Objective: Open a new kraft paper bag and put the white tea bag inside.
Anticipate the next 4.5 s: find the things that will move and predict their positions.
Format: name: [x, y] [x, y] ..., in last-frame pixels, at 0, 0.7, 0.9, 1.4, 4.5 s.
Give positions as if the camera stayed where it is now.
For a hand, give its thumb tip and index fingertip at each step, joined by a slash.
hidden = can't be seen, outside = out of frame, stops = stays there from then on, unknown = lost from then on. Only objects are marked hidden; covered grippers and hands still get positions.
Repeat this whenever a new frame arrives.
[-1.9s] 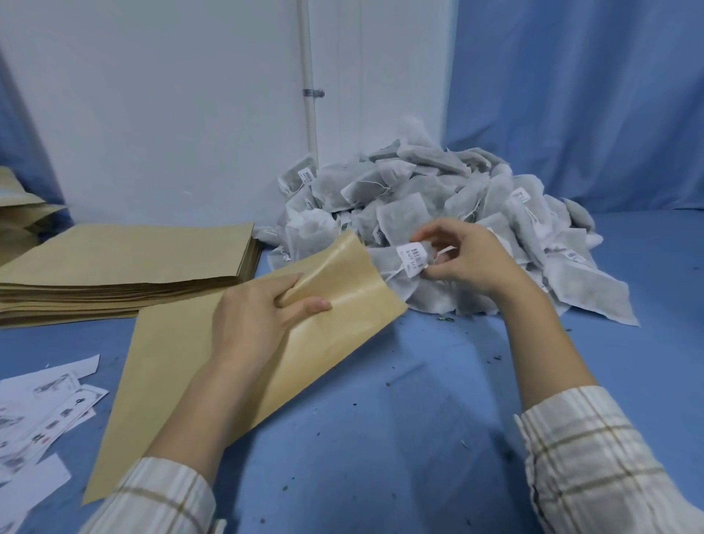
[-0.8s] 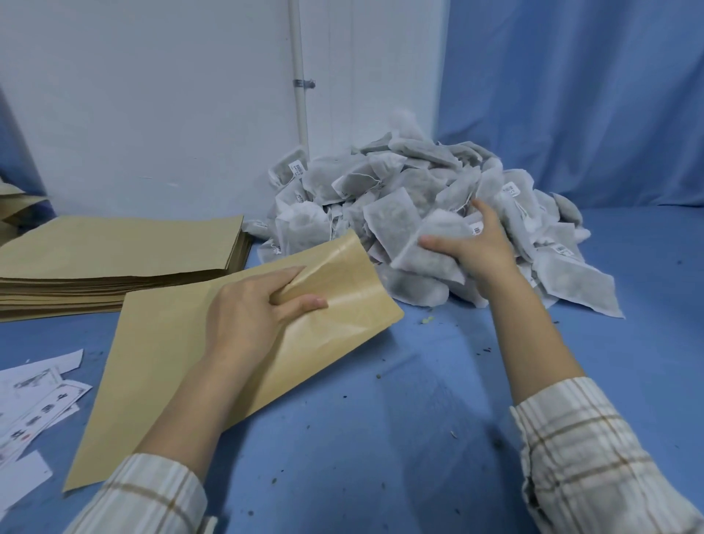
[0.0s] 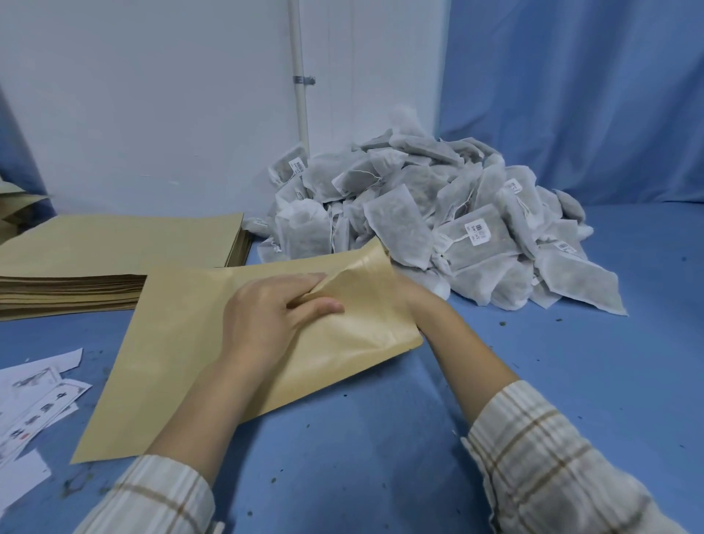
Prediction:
kraft paper bag with window: [248, 347] [210, 350] [220, 351] [246, 345] outside
white tea bag: [427, 281] [420, 261] [409, 268] hidden hidden
left hand: [349, 297]/[335, 283] [305, 284]/[295, 270] [315, 293]/[310, 274] [336, 296]/[333, 271] outside
right hand: [360, 284]/[349, 280] [447, 247]/[450, 263] [414, 248]/[412, 253] [356, 290]/[354, 295] outside

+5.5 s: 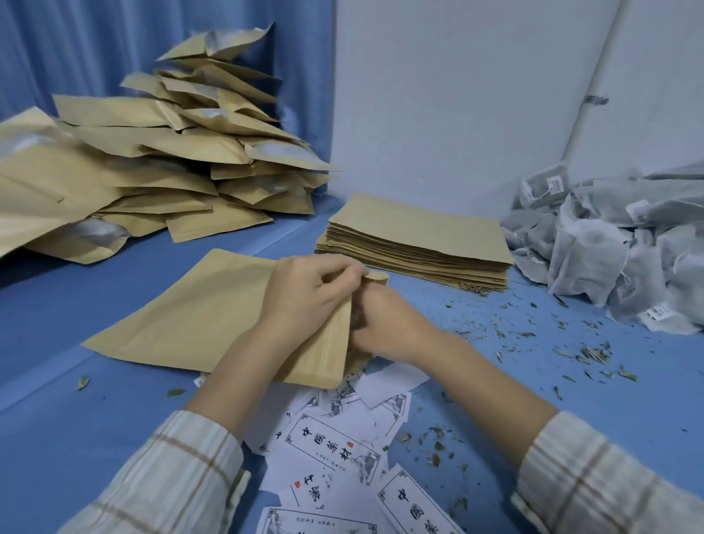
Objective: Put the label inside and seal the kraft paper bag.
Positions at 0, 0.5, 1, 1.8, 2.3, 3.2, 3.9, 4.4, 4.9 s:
kraft paper bag with window: [236, 319] [352, 213] [417, 114] [474, 151] [490, 194] [519, 219] [553, 214] [578, 225] [546, 235]
left hand: [356, 265]/[368, 274] [395, 247]/[398, 163] [364, 2]/outside [391, 19]/[406, 26] [422, 47]/[435, 68] [454, 48]/[436, 86] [440, 61]/[450, 93] [500, 46]/[508, 58] [487, 47]/[468, 89]
right hand: [340, 322]/[331, 305] [375, 217]/[370, 212] outside/[522, 60] [551, 42]/[617, 66] [568, 81]/[600, 81] [496, 80]/[514, 88] [477, 96]/[519, 97] [553, 26]/[637, 65] [631, 19]/[693, 78]

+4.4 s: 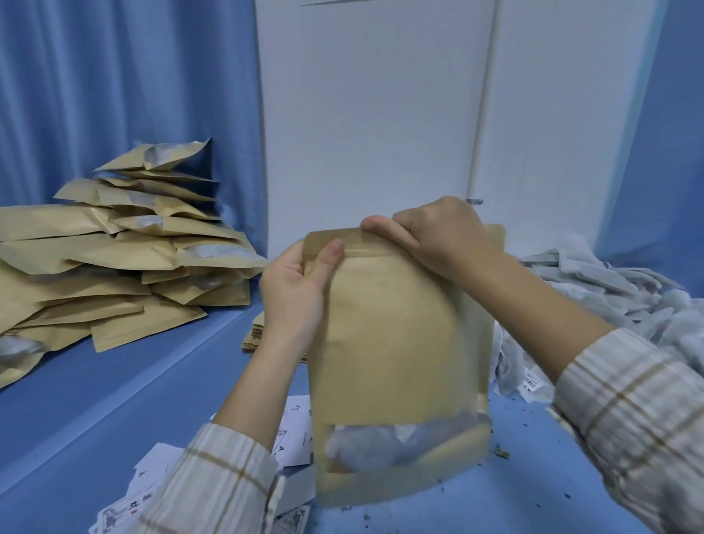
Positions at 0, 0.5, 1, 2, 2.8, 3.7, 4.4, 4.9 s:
kraft paper bag with window: [401, 361] [387, 364] [394, 369] [377, 357] [381, 361] [387, 362] [354, 322] [292, 327]
left hand: [332, 237]/[337, 247] [322, 240]/[319, 260] [339, 240]/[344, 264] [332, 257]/[318, 244] [331, 248]/[329, 241] [326, 244]/[325, 242] [275, 245]/[272, 246] [205, 334]/[233, 342]
right hand: [370, 220]/[427, 245] [430, 204]/[473, 244] [379, 209]/[423, 247] [429, 243]/[433, 245] [403, 264]/[407, 258] [389, 252]/[456, 248] [432, 325]/[426, 330] [351, 328]/[336, 336]

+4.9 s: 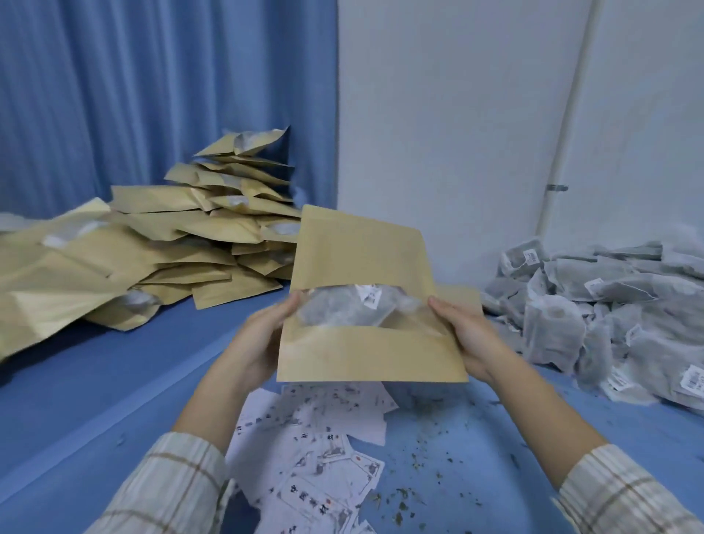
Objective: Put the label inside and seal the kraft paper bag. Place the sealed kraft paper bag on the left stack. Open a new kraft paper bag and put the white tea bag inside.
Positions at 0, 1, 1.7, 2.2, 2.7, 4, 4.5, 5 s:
kraft paper bag with window: [365, 299] [95, 282] [95, 282] [95, 282] hidden hidden hidden hidden
kraft paper bag with window: [460, 299] [460, 299] [404, 296] [387, 265] [393, 400] [435, 365] [488, 387] [456, 365]
left hand: [302, 291]/[323, 302] [276, 298]/[289, 293] [372, 299]/[375, 303] [351, 296]/[359, 258] [477, 403]/[468, 375] [500, 370]/[489, 376] [605, 389]/[557, 377] [529, 350]/[523, 335]
right hand: [428, 301]/[411, 308] [264, 280]/[264, 282] [386, 327]/[377, 314] [426, 242]/[401, 248] [462, 384]/[462, 384] [494, 377]/[500, 397] unknown

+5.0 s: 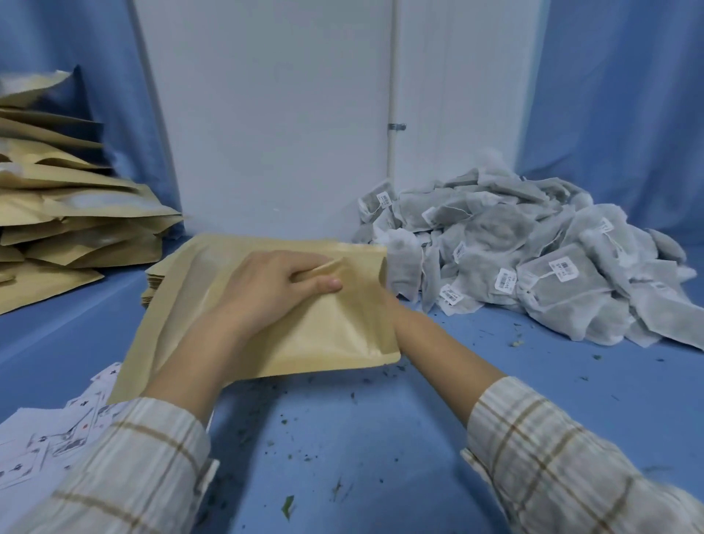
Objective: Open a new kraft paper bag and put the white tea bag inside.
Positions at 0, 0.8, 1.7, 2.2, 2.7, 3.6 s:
kraft paper bag with window: [264, 314] [283, 299] [276, 305] [307, 296] [289, 313] [310, 306]
white tea bag: [403, 264] [417, 265] hidden hidden hidden hidden
left hand: [346, 279]/[344, 266] [344, 264]/[342, 250] [340, 273]/[340, 258] [376, 278]/[377, 258] [358, 278]/[357, 263] [379, 283]/[381, 261]
right hand: [350, 273]/[345, 281] [441, 264]/[439, 252] [402, 281]/[429, 249] [382, 291]/[369, 293] [448, 299]/[462, 289] [398, 276]/[394, 284]

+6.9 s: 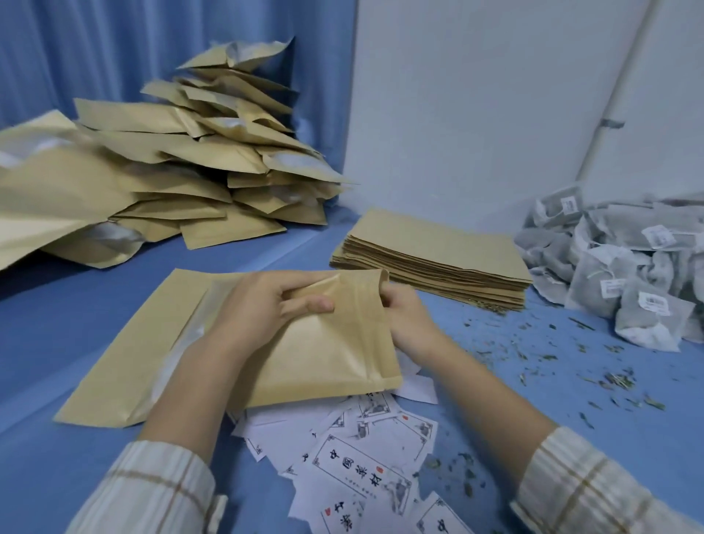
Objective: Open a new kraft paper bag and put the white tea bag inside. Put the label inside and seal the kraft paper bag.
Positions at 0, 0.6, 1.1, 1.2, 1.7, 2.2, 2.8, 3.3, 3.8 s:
kraft paper bag with window: [236, 344] [232, 347] [364, 326] [403, 314] [570, 191] [604, 228] [694, 286] [640, 287] [656, 276]
left hand: [334, 302]/[342, 279] [338, 313]/[344, 286] [450, 289]/[459, 253] [473, 268]/[486, 231] [585, 238]/[592, 96] [577, 91]/[609, 48] [603, 90]/[566, 88] [611, 100]/[617, 72] [637, 49]/[568, 108]
right hand: [363, 298]/[352, 304] [437, 303]/[434, 314] unknown

